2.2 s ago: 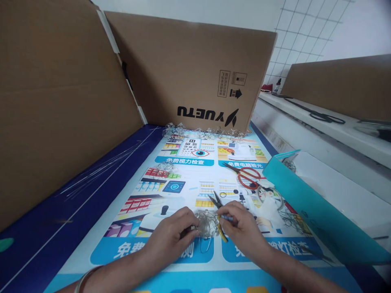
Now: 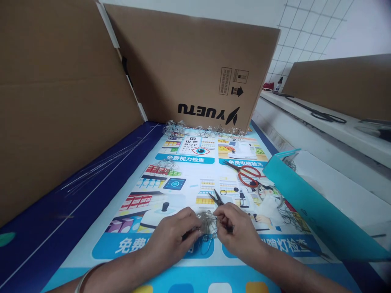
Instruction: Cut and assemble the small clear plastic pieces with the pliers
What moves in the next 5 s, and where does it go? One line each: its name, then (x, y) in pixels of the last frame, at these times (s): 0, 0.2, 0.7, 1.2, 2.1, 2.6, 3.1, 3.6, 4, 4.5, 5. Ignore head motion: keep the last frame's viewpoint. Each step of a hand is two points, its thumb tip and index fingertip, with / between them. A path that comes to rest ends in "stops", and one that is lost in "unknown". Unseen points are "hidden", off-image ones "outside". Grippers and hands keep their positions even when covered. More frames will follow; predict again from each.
silvery wire ornament: (208, 224) (208, 224) (207, 223) (208, 225) (209, 225) (209, 228) (207, 223) (203, 221) (200, 217) (194, 196) (192, 191)
left hand: (199, 229)/(202, 231) (199, 231)/(203, 232) (198, 232)/(203, 233) (197, 230)/(202, 231) (200, 227)/(200, 229) (200, 230)/(201, 233) (197, 226)/(200, 226) (193, 223)/(197, 226) (189, 216)/(195, 218) (186, 197)/(193, 194) (180, 200)/(187, 183)
right hand: (221, 224)/(215, 218) (221, 225)/(214, 217) (220, 225)/(215, 215) (220, 228)/(222, 217) (225, 221)/(220, 220) (217, 223)/(213, 222) (223, 216)/(215, 213) (215, 221)/(203, 211) (210, 214)/(201, 211) (203, 196)/(195, 194) (204, 188)/(200, 186)

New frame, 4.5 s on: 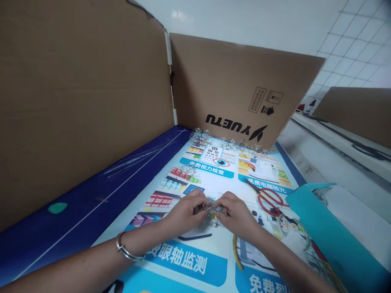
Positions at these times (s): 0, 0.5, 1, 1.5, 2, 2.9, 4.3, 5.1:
silvery wire ornament: (212, 212) (210, 205) (211, 205) (210, 205) (207, 195) (208, 197) stops
left hand: (205, 211)/(212, 209) (199, 213)/(208, 196) (201, 215)/(208, 198) (200, 207)/(208, 198) (197, 199)/(204, 186) (200, 201)/(205, 191) stops
right hand: (220, 213)/(214, 209) (222, 204)/(218, 202) (221, 208)/(219, 205) (220, 207)/(217, 205) (216, 196)/(213, 193) (217, 198)/(214, 195) (218, 199)/(213, 195) (222, 193)/(218, 193)

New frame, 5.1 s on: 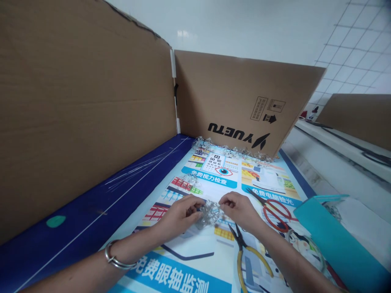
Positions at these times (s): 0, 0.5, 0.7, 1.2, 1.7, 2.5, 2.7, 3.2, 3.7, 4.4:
silvery wire ornament: (210, 213) (210, 214) (208, 213) (207, 213) (207, 211) (226, 203) stops
left hand: (200, 213)/(205, 205) (200, 209)/(207, 205) (199, 210)/(207, 205) (194, 205)/(199, 206) (195, 218)/(200, 204) (224, 210)/(225, 195) (227, 208)/(228, 193) (220, 203)/(226, 193) (224, 199)/(228, 193) (220, 203)/(226, 199)
right hand: (224, 206)/(221, 206) (228, 205)/(223, 207) (226, 208)/(223, 210) (226, 208)/(223, 209) (220, 211)/(218, 209) (237, 201)/(234, 203) (242, 199)/(236, 199) (234, 216)/(236, 201) (235, 209)/(238, 204) (230, 208)/(233, 206)

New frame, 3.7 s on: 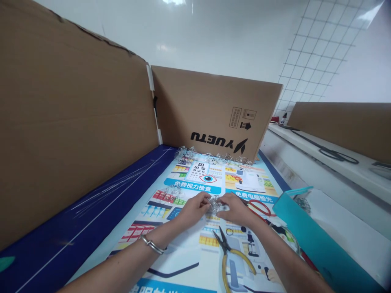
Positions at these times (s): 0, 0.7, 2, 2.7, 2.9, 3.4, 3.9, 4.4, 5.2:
silvery wire ornament: (172, 192) (172, 192) (172, 192) (172, 192) (172, 192) (174, 193) (174, 191) (176, 192) (189, 266)
left hand: (208, 205)/(211, 198) (204, 210)/(209, 205) (201, 209)/(205, 204) (164, 176)/(168, 178) (165, 180)/(165, 177) (169, 188)/(169, 185) (169, 187)/(168, 183) (171, 190)/(170, 187) (180, 259)/(174, 269)
right hand: (219, 214)/(221, 208) (215, 213)/(217, 211) (218, 209)/(212, 200) (219, 203)/(215, 199) (220, 203)/(216, 199) (221, 202)/(216, 200) (221, 203)/(216, 200) (221, 202)/(216, 200) (212, 227)/(205, 224)

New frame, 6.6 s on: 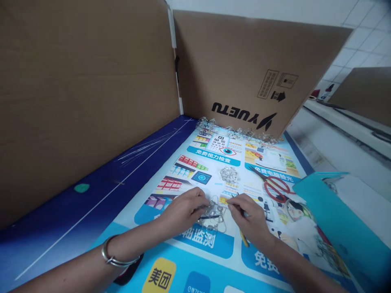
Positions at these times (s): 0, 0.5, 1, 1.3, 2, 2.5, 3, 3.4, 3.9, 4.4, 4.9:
silvery wire ornament: (211, 215) (215, 215) (214, 216) (215, 211) (209, 196) (208, 192) (209, 194) (207, 192) (207, 188) stops
left hand: (204, 208)/(211, 207) (206, 205)/(208, 207) (210, 205)/(207, 204) (212, 201)/(207, 199) (206, 187)/(202, 185) (201, 184)/(201, 183) (203, 185)/(207, 186) (202, 186)/(206, 187) (200, 181)/(203, 182) (195, 183)/(198, 184) (196, 179)/(198, 179)
right hand: (233, 207)/(227, 202) (233, 205)/(226, 203) (226, 213)/(222, 211) (229, 214)/(224, 213) (222, 243)/(219, 241) (251, 196)/(252, 197) (255, 196)/(248, 198) (251, 190)/(251, 193) (244, 169)/(242, 167) (242, 158)/(242, 157) (236, 165)/(236, 162)

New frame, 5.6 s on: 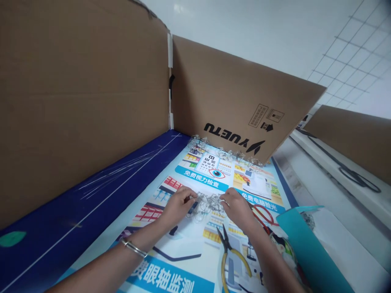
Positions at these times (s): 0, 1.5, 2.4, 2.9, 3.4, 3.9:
silvery wire ornament: (216, 203) (217, 203) (214, 200) (214, 200) (214, 195) (215, 201)
silvery wire ornament: (201, 207) (201, 205) (201, 201) (199, 196) (205, 195) (211, 200)
left hand: (193, 199)/(197, 198) (195, 203)/(195, 208) (192, 197)/(195, 201) (193, 194)/(195, 196) (200, 197)/(203, 199) (208, 199)/(211, 199)

